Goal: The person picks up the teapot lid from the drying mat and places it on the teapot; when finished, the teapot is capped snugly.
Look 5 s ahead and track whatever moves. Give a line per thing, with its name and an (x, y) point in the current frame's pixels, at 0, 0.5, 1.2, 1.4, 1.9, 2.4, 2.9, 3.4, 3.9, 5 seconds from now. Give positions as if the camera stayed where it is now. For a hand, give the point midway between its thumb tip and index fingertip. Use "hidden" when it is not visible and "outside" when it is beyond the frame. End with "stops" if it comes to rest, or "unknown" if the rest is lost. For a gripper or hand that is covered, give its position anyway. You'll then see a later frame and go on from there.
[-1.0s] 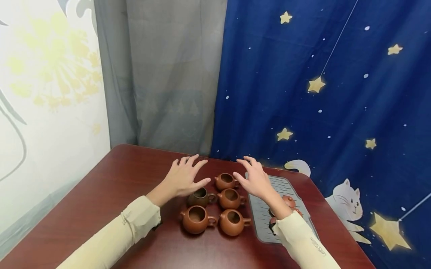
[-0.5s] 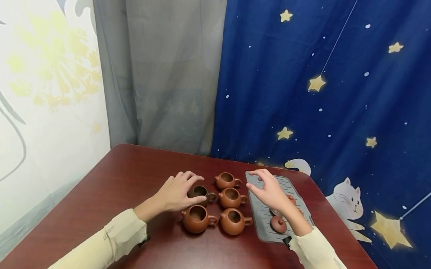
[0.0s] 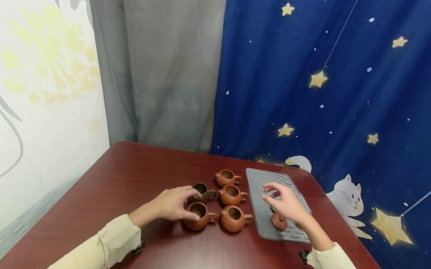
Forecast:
reddish-brown clay teapot lid: (279, 221) (279, 221) (278, 220) (278, 221) (275, 215) (261, 204) (246, 200) (230, 201) (214, 206) (198, 208)
right hand: (258, 193) (272, 211) (277, 222) (277, 221) (272, 214) (259, 202) (244, 199) (229, 200) (214, 205) (196, 207)

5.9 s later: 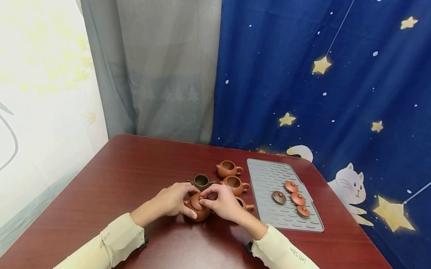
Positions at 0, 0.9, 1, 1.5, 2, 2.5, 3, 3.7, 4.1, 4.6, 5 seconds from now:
right hand: (196, 200) (196, 201) (197, 200) (214, 200) (243, 198) (259, 197) (273, 197) (293, 201) (297, 205) (300, 209) (300, 210)

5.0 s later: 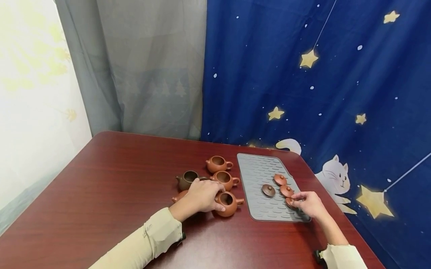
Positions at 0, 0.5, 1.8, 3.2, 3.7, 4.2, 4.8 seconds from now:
orange-brown clay teapot lid: (292, 203) (291, 201) (268, 192) (235, 196) (231, 197) (228, 198) (226, 198)
right hand: (288, 202) (289, 201) (265, 192) (233, 197) (229, 196) (225, 198) (223, 198)

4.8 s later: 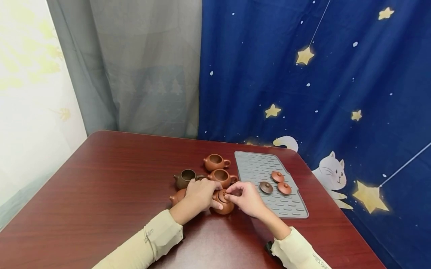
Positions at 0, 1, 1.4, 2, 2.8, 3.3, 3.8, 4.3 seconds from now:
left hand: (218, 200) (218, 200) (218, 198) (197, 177) (181, 173) (183, 177) stops
right hand: (221, 197) (221, 196) (227, 193) (235, 190) (221, 197) (221, 196) (241, 186) (262, 182)

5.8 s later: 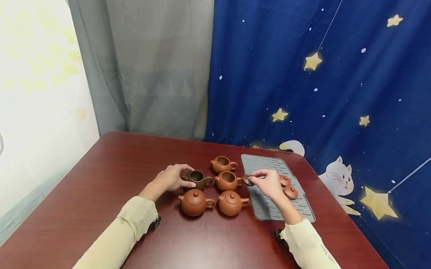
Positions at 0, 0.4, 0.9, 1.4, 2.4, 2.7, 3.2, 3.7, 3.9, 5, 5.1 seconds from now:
dark brown teapot lid: (249, 180) (232, 178) (220, 177) (212, 175) (196, 174) (195, 175) (195, 175) (197, 175) (197, 175) hidden hidden
left hand: (191, 178) (191, 179) (191, 179) (191, 179) (190, 177) (190, 178) (190, 178) (192, 176) (194, 171) (222, 175) (222, 177)
right hand: (247, 178) (231, 177) (218, 177) (211, 175) (194, 173) (193, 173) (193, 173) (208, 172) (222, 173) (275, 182) (279, 183)

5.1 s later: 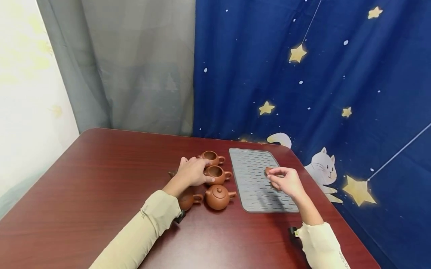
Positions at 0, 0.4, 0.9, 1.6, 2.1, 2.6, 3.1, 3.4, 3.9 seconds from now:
orange-red clay teapot lid: (275, 185) (275, 185) (277, 183) (277, 183) (273, 179) (261, 174) (248, 171) (240, 170) (228, 170)
right hand: (265, 176) (273, 177) (276, 181) (275, 182) (272, 176) (259, 172) (247, 169) (238, 169) (226, 169)

